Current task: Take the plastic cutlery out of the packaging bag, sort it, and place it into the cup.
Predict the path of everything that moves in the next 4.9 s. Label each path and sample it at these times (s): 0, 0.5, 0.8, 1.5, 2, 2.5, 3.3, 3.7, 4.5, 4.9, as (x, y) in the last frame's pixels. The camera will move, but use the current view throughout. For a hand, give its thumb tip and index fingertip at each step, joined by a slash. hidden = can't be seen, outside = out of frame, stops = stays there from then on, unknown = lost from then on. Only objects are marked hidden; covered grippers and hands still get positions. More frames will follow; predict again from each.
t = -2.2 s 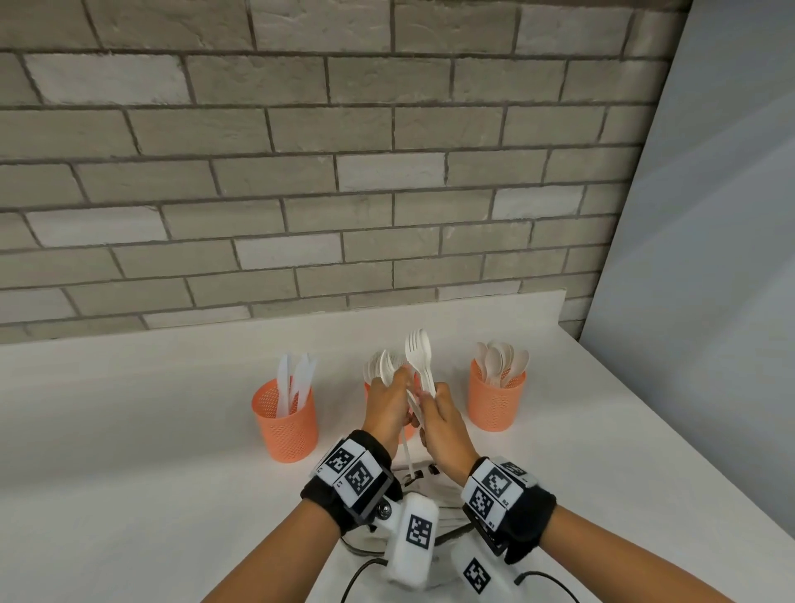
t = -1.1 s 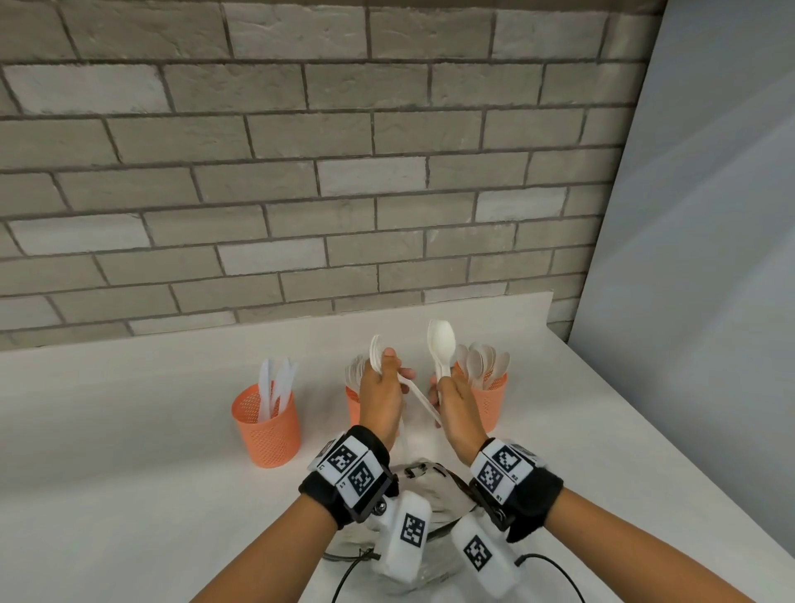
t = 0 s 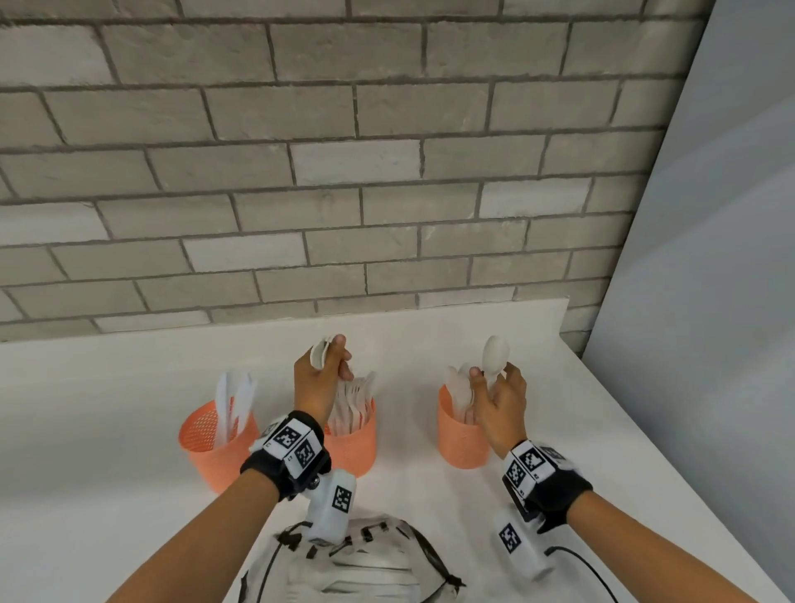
clear plastic packaging bag: (354, 567) (354, 567) (354, 567) (354, 567) (344, 592) (351, 572) (338, 581) (341, 586) (323, 600) (321, 600)
small bunch of white plastic spoons: (493, 364) (476, 383) hidden hidden hidden hidden hidden hidden hidden hidden
left hand: (339, 336)/(347, 358) (355, 376)/(359, 372) (365, 383)/(346, 366) (362, 376)/(334, 340) (297, 585)/(298, 580) outside/(307, 519) (265, 581)/(291, 512) (277, 590)/(303, 513) (262, 576)/(283, 518) (254, 571)/(286, 520)
right hand: (470, 365)/(477, 371) (465, 383)/(485, 355) (469, 382)/(468, 351) (429, 368)/(437, 339) (364, 584)/(373, 596) (344, 579)/(360, 531) (326, 586)/(364, 522) (328, 601)/(339, 547) (320, 597)/(328, 547) (330, 580)/(336, 540)

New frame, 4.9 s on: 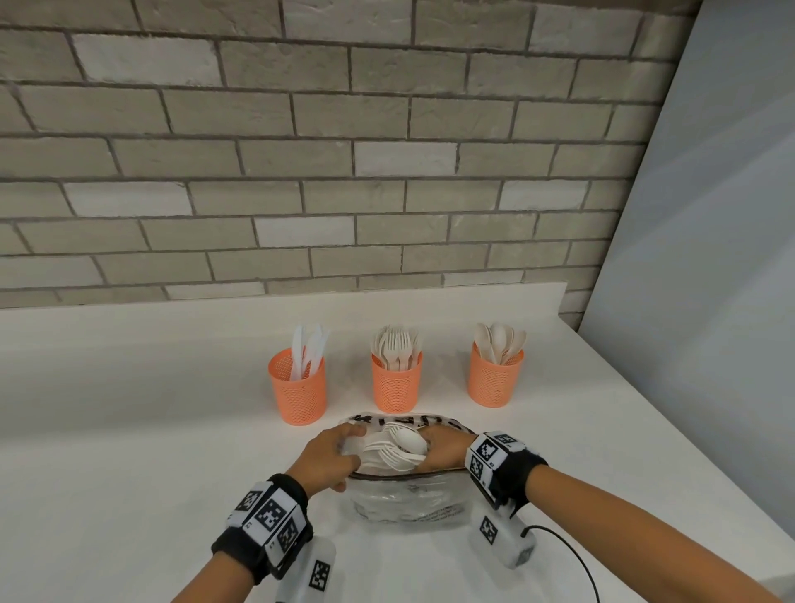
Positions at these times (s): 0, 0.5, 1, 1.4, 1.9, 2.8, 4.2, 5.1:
clear plastic packaging bag: (405, 475) (408, 476) (405, 475) (438, 470) stops
bunch of white plastic spoons and forks: (397, 449) (393, 435) (418, 384) (433, 321) (442, 338) (453, 343) (440, 353) (449, 366)
left hand: (351, 458)/(367, 428) (358, 463)/(370, 427) (357, 430)/(369, 424) (383, 377)/(409, 388) (438, 379)/(458, 377) (433, 331)/(437, 337) (440, 337)/(413, 338) (425, 344)/(435, 356)
right hand: (404, 470)/(400, 450) (391, 466)/(386, 434) (393, 392)/(399, 395) (406, 328)/(415, 336) (417, 338)/(426, 332) (428, 358)/(433, 354) (417, 363)/(419, 365) (434, 347)/(426, 377)

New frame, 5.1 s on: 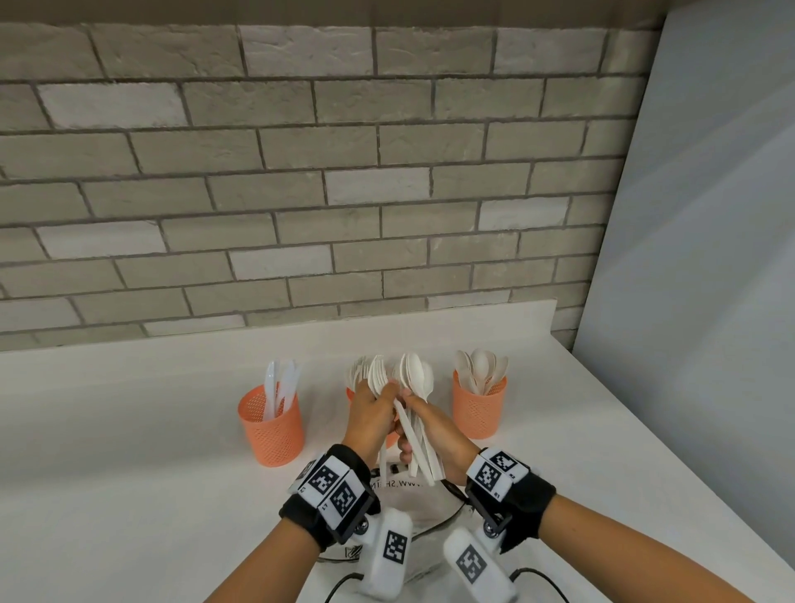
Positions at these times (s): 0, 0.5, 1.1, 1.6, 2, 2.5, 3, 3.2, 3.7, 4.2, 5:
bunch of white plastic spoons and forks: (416, 404) (422, 407) (430, 398) (436, 392) (435, 389) (438, 385) (445, 386) (445, 381) (444, 388) (447, 388) (433, 381)
bunch of white plastic forks: (378, 383) (360, 370) (377, 377) (370, 382) (364, 379) (391, 377) (371, 369) (386, 369) (385, 375) (390, 384) (375, 364)
left hand: (392, 380)/(402, 394) (379, 357)/(385, 375) (390, 380)/(392, 387) (391, 381)/(394, 390) (391, 365)/(395, 384) (415, 373)/(418, 395) (379, 350)/(392, 364) (415, 368)/(416, 378) (405, 379)/(411, 395) (416, 385)/(426, 395) (402, 363)/(401, 376)
right hand: (400, 384)/(391, 417) (408, 400)/(390, 412) (411, 392)/(399, 409) (423, 396)/(407, 402) (419, 391)/(407, 395) (419, 392)/(405, 412) (434, 393)/(417, 387) (432, 391)/(424, 382) (435, 389)/(422, 400) (430, 393)/(419, 401) (417, 391)/(410, 389)

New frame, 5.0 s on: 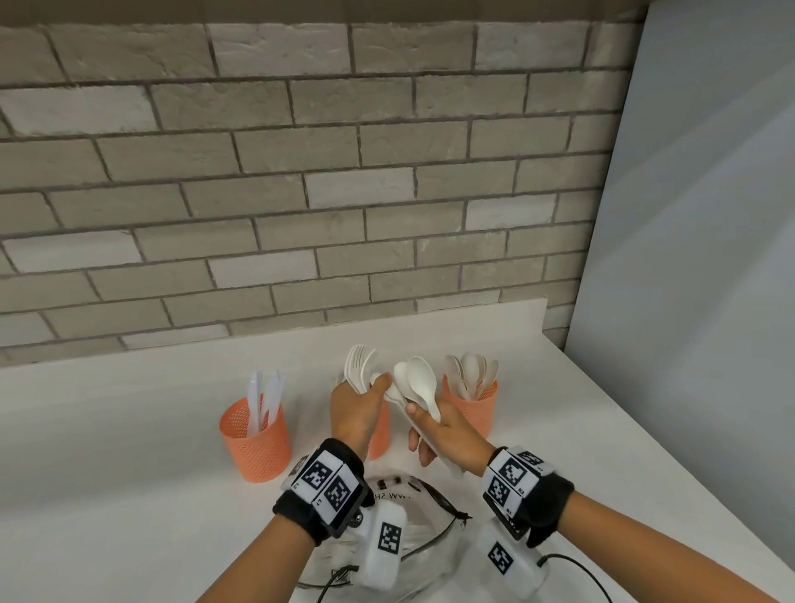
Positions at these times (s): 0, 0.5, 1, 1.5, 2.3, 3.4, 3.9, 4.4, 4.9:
clear plastic packaging bag: (400, 532) (400, 532) (400, 532) (400, 532) (400, 532) (400, 532) (343, 567) (338, 573) (325, 560)
bunch of white plastic spoons and forks: (420, 390) (472, 336) (507, 332) (476, 355) hidden hidden hidden hidden hidden
bunch of white plastic forks: (359, 374) (398, 339) (316, 336) (348, 362) hidden hidden hidden hidden hidden
left hand: (387, 373)/(386, 387) (423, 333)/(422, 352) (334, 315)/(333, 344) (356, 342)/(358, 356) (367, 373)/(343, 348) (345, 326)/(348, 325) (331, 516)/(339, 529) (307, 562)/(332, 503) (294, 539)/(325, 491)
right hand: (403, 402)/(396, 399) (438, 338)/(442, 355) (478, 322)/(485, 348) (452, 356)/(465, 344) (454, 358)/(459, 351) (419, 370)/(413, 357) (376, 547)/(375, 536) (360, 581)/(356, 522) (355, 544)/(367, 528)

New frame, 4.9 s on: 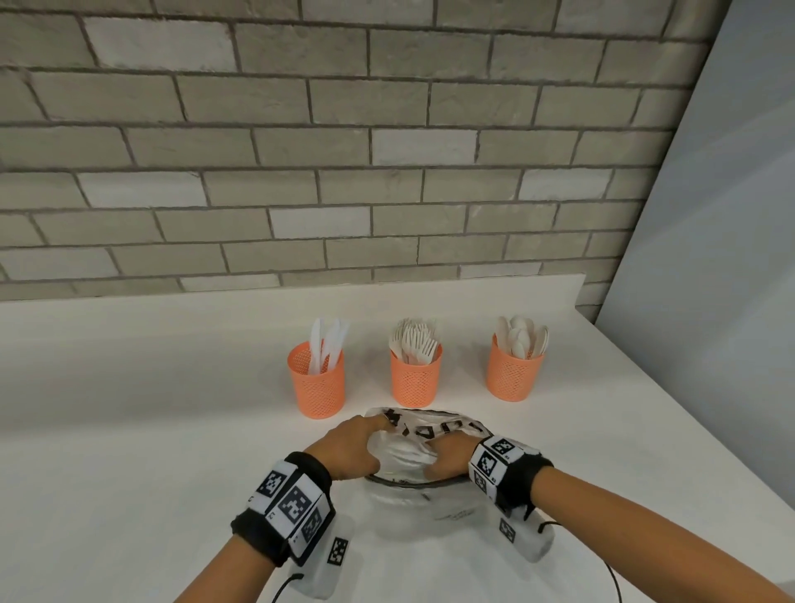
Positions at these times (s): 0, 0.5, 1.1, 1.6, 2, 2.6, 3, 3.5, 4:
clear plastic packaging bag: (425, 470) (421, 468) (423, 467) (429, 463) (435, 463) (443, 468) (461, 457) stops
bunch of mixed white plastic cutlery: hidden (402, 468) (404, 470) (411, 443) (423, 439) (447, 380) (479, 332) (467, 315) (464, 315)
left hand: (371, 461)/(393, 425) (370, 467)/(387, 441) (375, 457)/(389, 434) (373, 443)/(381, 426) (362, 418)/(381, 420) (374, 435)/(378, 415) (399, 374)/(412, 376) (456, 358)/(485, 354) (459, 355)/(481, 349)
right hand: (418, 473)/(424, 462) (419, 486)/(422, 454) (419, 492)/(418, 459) (421, 471)/(418, 453) (425, 459)/(420, 440) (418, 383)/(425, 391) (449, 319)/(458, 333) (438, 316)/(442, 319) (432, 319)/(439, 317)

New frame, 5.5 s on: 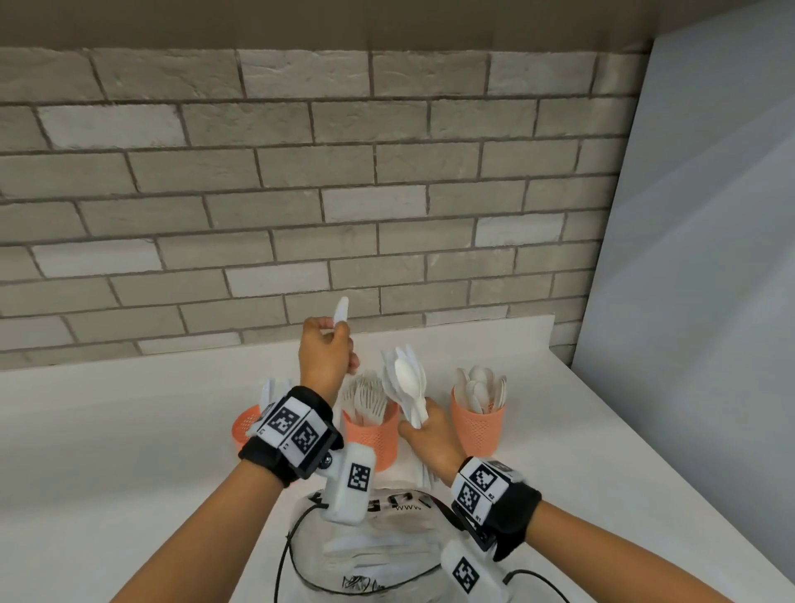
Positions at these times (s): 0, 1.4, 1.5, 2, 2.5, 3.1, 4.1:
bunch of mixed white plastic cutlery: (410, 393) (408, 376) (404, 376) (398, 383) (394, 385) (393, 404) (368, 406)
few white plastic knives: (339, 321) (319, 334) (340, 331) (356, 332) (348, 327) (254, 351) (265, 396)
left hand: (341, 322)/(341, 323) (322, 310)/(336, 327) (365, 328)/(359, 340) (385, 340)/(378, 346) (362, 328)/(356, 334) (247, 315)/(266, 328) (269, 367)/(268, 364)
right hand: (398, 422)/(401, 416) (407, 398)/(412, 393) (404, 399)/(410, 393) (393, 405)/(403, 398) (392, 408)/(400, 403) (371, 395)/(372, 396) (351, 390)/(342, 397)

